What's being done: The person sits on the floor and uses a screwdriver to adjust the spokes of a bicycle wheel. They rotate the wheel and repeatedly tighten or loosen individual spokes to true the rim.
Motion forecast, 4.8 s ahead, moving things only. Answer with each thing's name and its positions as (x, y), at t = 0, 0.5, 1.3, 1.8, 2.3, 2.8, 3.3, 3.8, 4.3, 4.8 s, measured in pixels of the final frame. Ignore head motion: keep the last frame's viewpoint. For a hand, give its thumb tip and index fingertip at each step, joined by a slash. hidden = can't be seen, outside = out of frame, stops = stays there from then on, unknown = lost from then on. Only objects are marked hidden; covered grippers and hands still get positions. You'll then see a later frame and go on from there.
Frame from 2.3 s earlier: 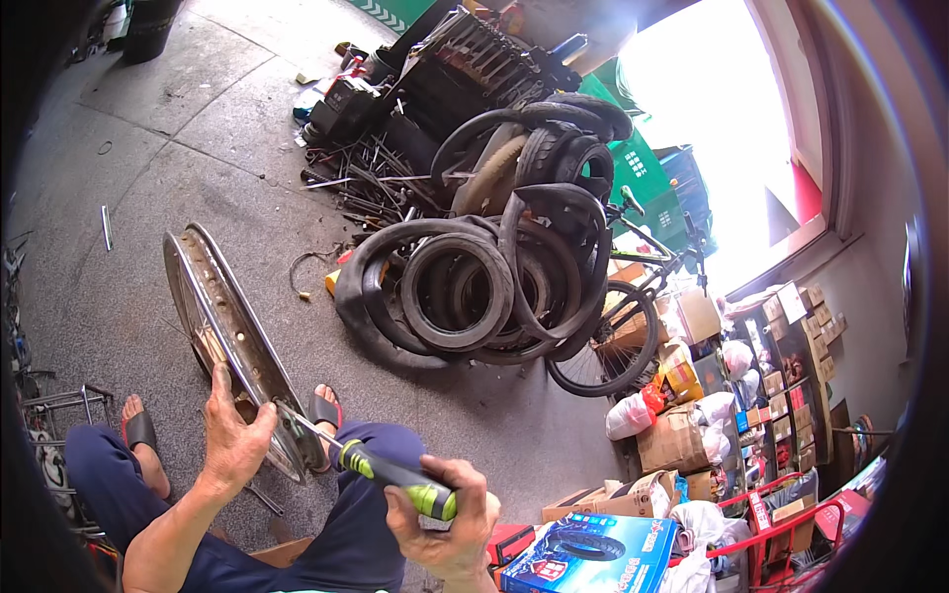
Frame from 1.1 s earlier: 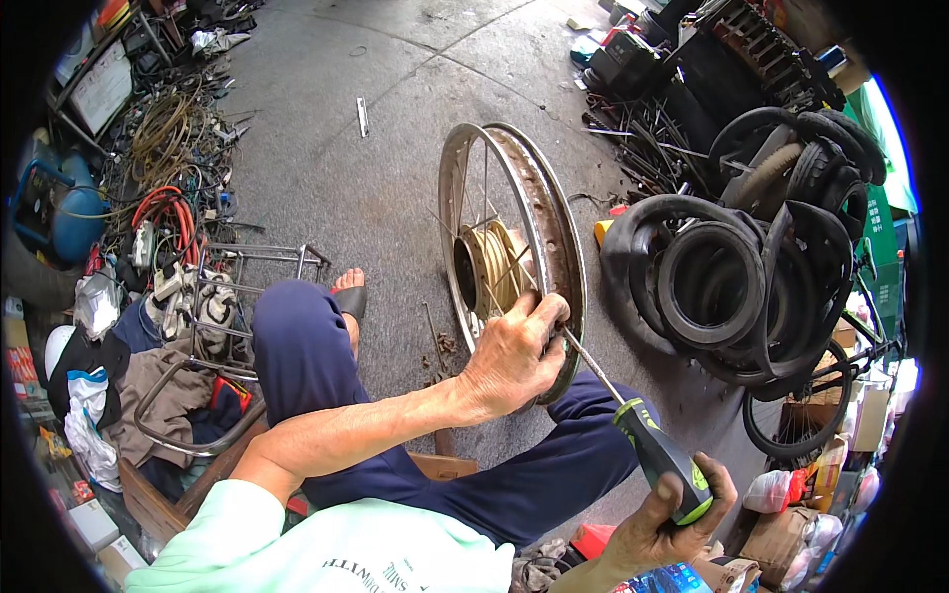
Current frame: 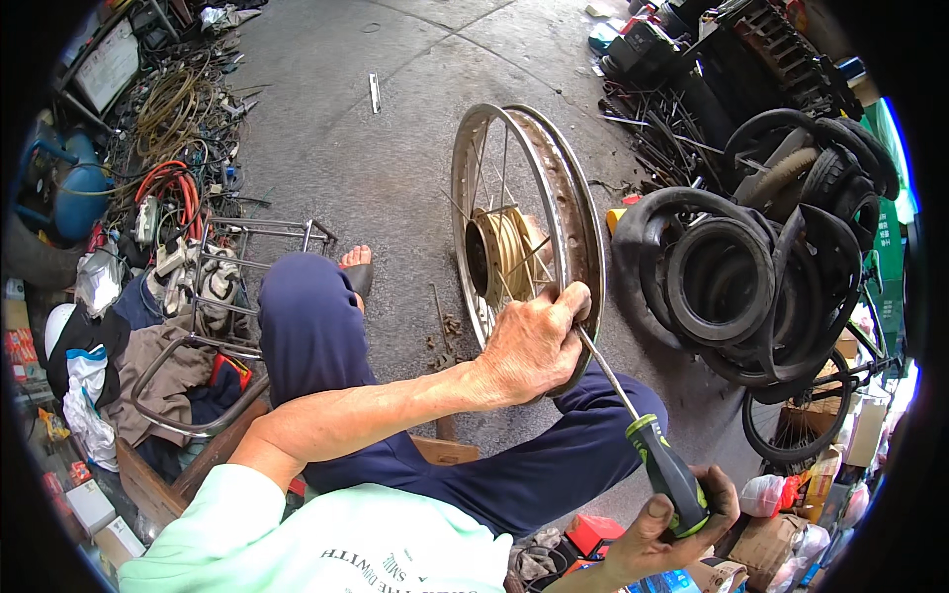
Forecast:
spoked metal wheel with brass-colored hub: (526, 245) (524, 241) (519, 234) (519, 233) (522, 237) (523, 236) (539, 217) (538, 216) (534, 250) (526, 239)
green and black screwdriver: (649, 439) (652, 435) (658, 421) (659, 424) (654, 424) (655, 420) (748, 383) (596, 248) (582, 267) (618, 310)
left hand: (569, 332)/(575, 308) (571, 332)/(577, 309) (572, 318)/(575, 296) (574, 319)/(577, 295) (574, 320)/(578, 287) (572, 315)/(578, 287) (561, 290)/(571, 272) (560, 305)/(568, 289) (577, 217)/(549, 201) (676, 533)/(712, 486)
right hand: (678, 493)/(712, 474) (694, 492)/(730, 464) (688, 480)/(735, 458) (678, 477)/(737, 459) (675, 481)/(727, 458) (674, 469)/(719, 450) (786, 456)/(784, 439) (605, 266)/(595, 275) (601, 276)/(583, 287) (610, 271)/(599, 284)

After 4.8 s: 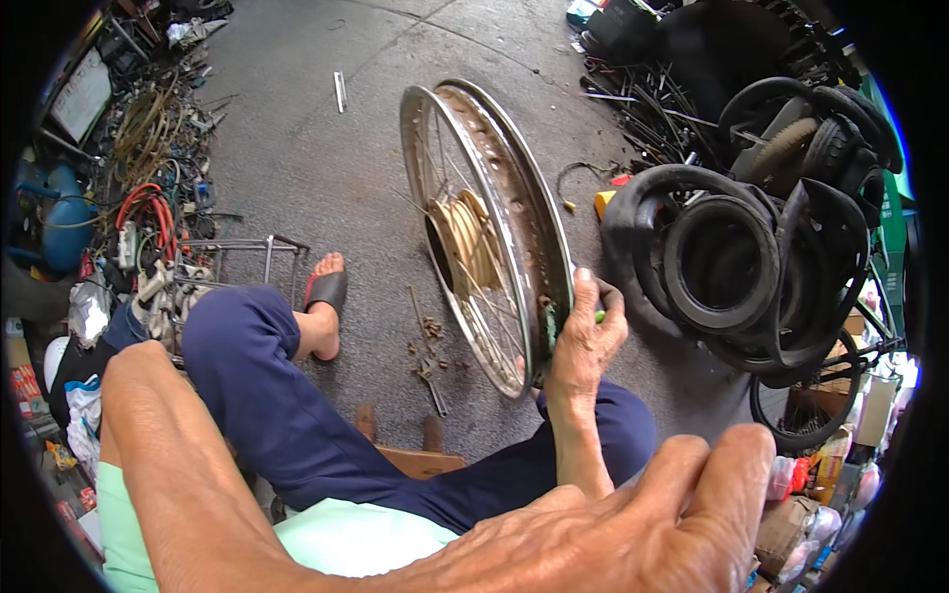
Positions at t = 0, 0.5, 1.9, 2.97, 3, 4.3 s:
spoked metal wheel with brass-colored hub: (486, 237) (495, 224) (466, 201) stops
green and black screwdriver: (598, 313) (621, 276) (694, 315) (679, 309) (680, 307) (693, 269)
left hand: outside/(684, 548) (681, 466)/(661, 435) (543, 246)/(536, 250) (566, 246)/(548, 247) (568, 253)/(551, 244) (570, 259)/(561, 250)
right hand: (584, 269)/(575, 282) (599, 237)/(594, 251) (781, 350)/(757, 333) (765, 344)/(755, 335) (762, 344)/(753, 337) (782, 268)/(800, 266)

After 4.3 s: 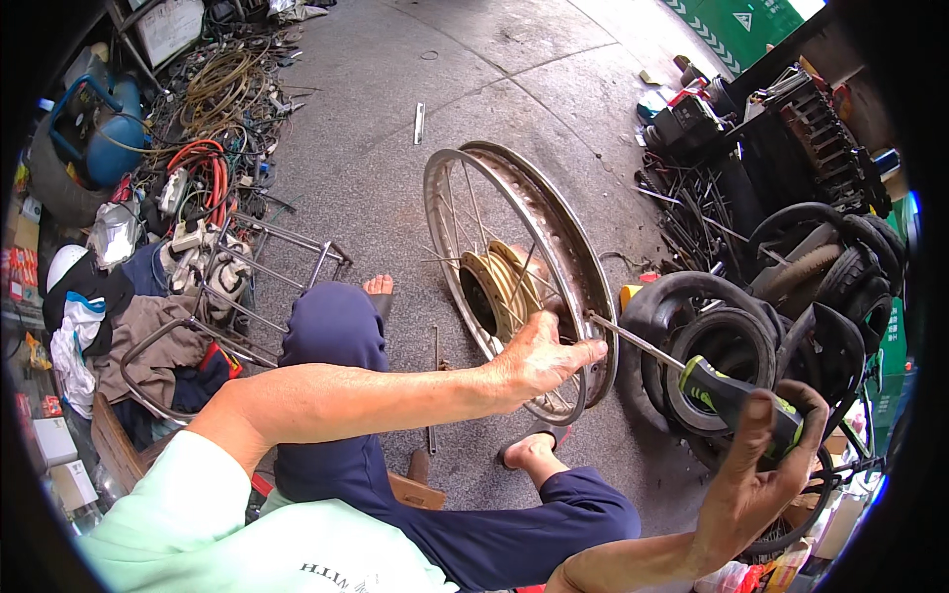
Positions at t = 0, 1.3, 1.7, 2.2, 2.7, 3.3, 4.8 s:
spoked metal wheel with brass-colored hub: (520, 276) (529, 280) (552, 283) (532, 326) (519, 326) (528, 295) (540, 293)
green and black screwdriver: (700, 380) (700, 382) (698, 399) (698, 358) (701, 370) (710, 360) (710, 373)
left hand: (600, 348)/(593, 338) (595, 335)/(570, 328) (580, 314)/(548, 338) (573, 291)/(578, 292) (571, 325)/(586, 304) (568, 325)/(589, 300) (578, 332)/(581, 299)
right hand: (762, 389)/(779, 389) (759, 387)/(772, 403) (747, 410)/(764, 418) (754, 361)/(769, 368) (761, 377)/(772, 385) (771, 378)/(793, 363) (763, 378)/(769, 387)

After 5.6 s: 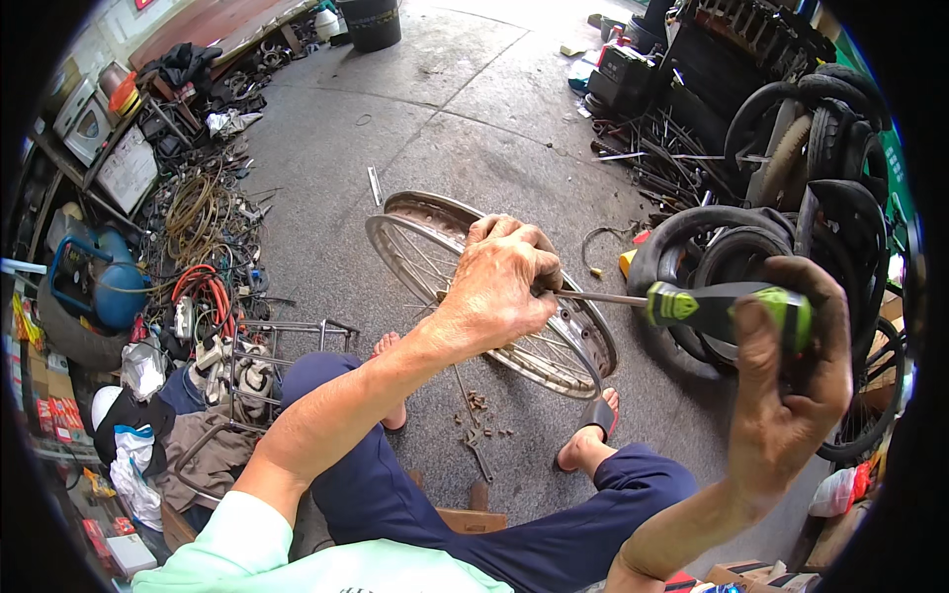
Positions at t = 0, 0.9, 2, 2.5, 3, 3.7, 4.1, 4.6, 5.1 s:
spoked metal wheel with brass-colored hub: (495, 296) (504, 322) (498, 319) (483, 311) (490, 312) (496, 323) stops
green and black screwdriver: (667, 304) (543, 387) (566, 388) (594, 393) (603, 399) (701, 338) (686, 334) (682, 330) (660, 335)
left hand: (544, 298)/(551, 288) (536, 279)/(523, 261) (534, 313)/(533, 291) (540, 333)/(543, 240) (480, 268)/(516, 225) (503, 275)/(536, 244) (507, 273)/(536, 246) (507, 274)/(539, 245) (522, 271)/(539, 252)
right hand: (746, 301)/(777, 265) (555, 325)/(567, 319) (601, 338)/(612, 337) (577, 308)/(595, 310) (600, 320)/(603, 317) (819, 321)/(808, 294) (808, 313)/(792, 290) (793, 301)/(777, 289) (747, 288)/(762, 270)

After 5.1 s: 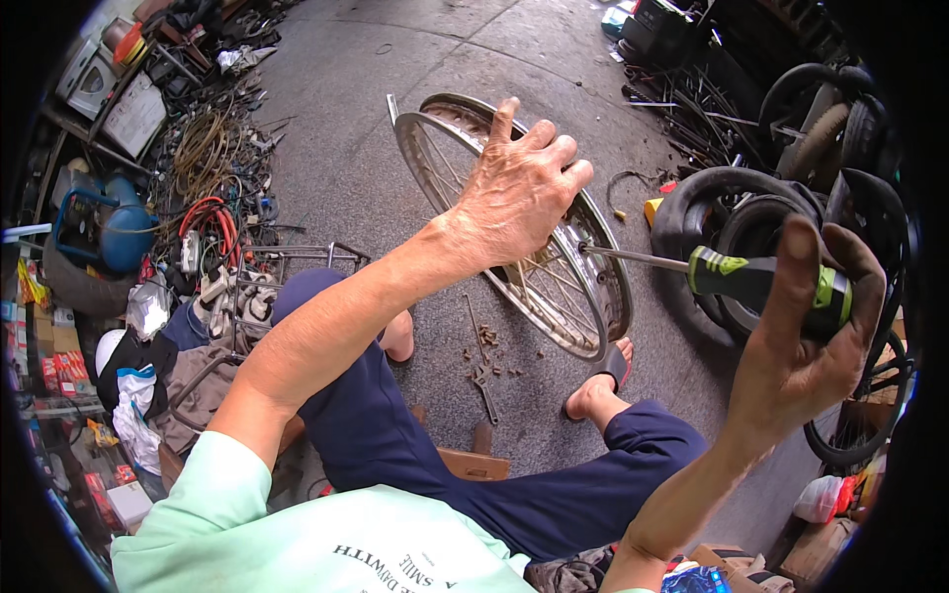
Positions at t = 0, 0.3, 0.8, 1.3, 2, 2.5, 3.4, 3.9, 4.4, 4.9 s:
spoked metal wheel with brass-colored hub: (519, 252) (523, 255) (519, 248) (499, 219) (500, 224) (499, 220) (501, 221) (501, 221) (493, 203) (496, 208)
green and black screwdriver: (709, 271) (717, 271) (700, 240) (601, 184) (728, 293) (727, 281) (704, 248) (701, 290) (726, 314) (720, 317)
left hand: (552, 193)/(573, 174) (553, 211)/(581, 189) (548, 201)/(572, 179) (561, 193)/(565, 181) (519, 161)/(541, 147) (514, 158)/(529, 143) (509, 168)/(536, 143) (520, 163)/(540, 147) (567, 192)/(573, 180) (554, 185)/(561, 175)
right hand: (806, 233)/(819, 220) (876, 250)/(828, 251) (863, 174)/(812, 201) (780, 57)/(747, 144) (878, 304)/(843, 320) (859, 293)/(830, 308) (765, 239)/(798, 234) (737, 328)/(744, 284) (731, 345)/(768, 345) (759, 340)/(762, 295)

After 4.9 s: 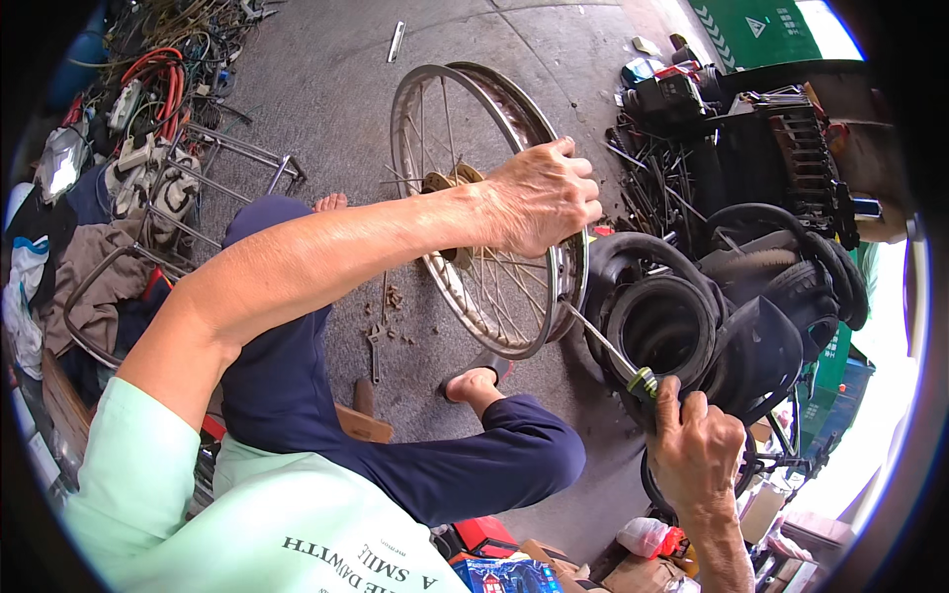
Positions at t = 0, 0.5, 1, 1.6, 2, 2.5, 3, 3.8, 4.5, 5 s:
spoked metal wheel with brass-colored hub: (489, 208) (487, 203) (498, 207) (488, 220) (499, 221) (491, 214) (499, 220) (502, 231) stops
green and black screwdriver: (641, 382) (629, 392) (628, 403) (672, 371) (599, 270) (597, 267) (595, 292) (591, 322) (582, 359) (601, 336)
left hand: (552, 216)/(564, 212) (546, 217)/(563, 209) (553, 232)/(570, 230) (554, 214)/(572, 214) (494, 169)/(503, 96) (496, 154)/(500, 156) (513, 161)/(525, 162) (509, 204)/(521, 207) (513, 264)/(532, 257) (540, 178)/(493, 202)
right hand: (661, 409)/(679, 383) (637, 394)/(626, 411) (635, 431)/(648, 399) (633, 369)/(635, 376) (559, 268)/(565, 269) (556, 265)/(560, 281) (556, 293)/(561, 307) (551, 330)/(559, 339) (543, 371)/(554, 375) (563, 340)/(568, 350)

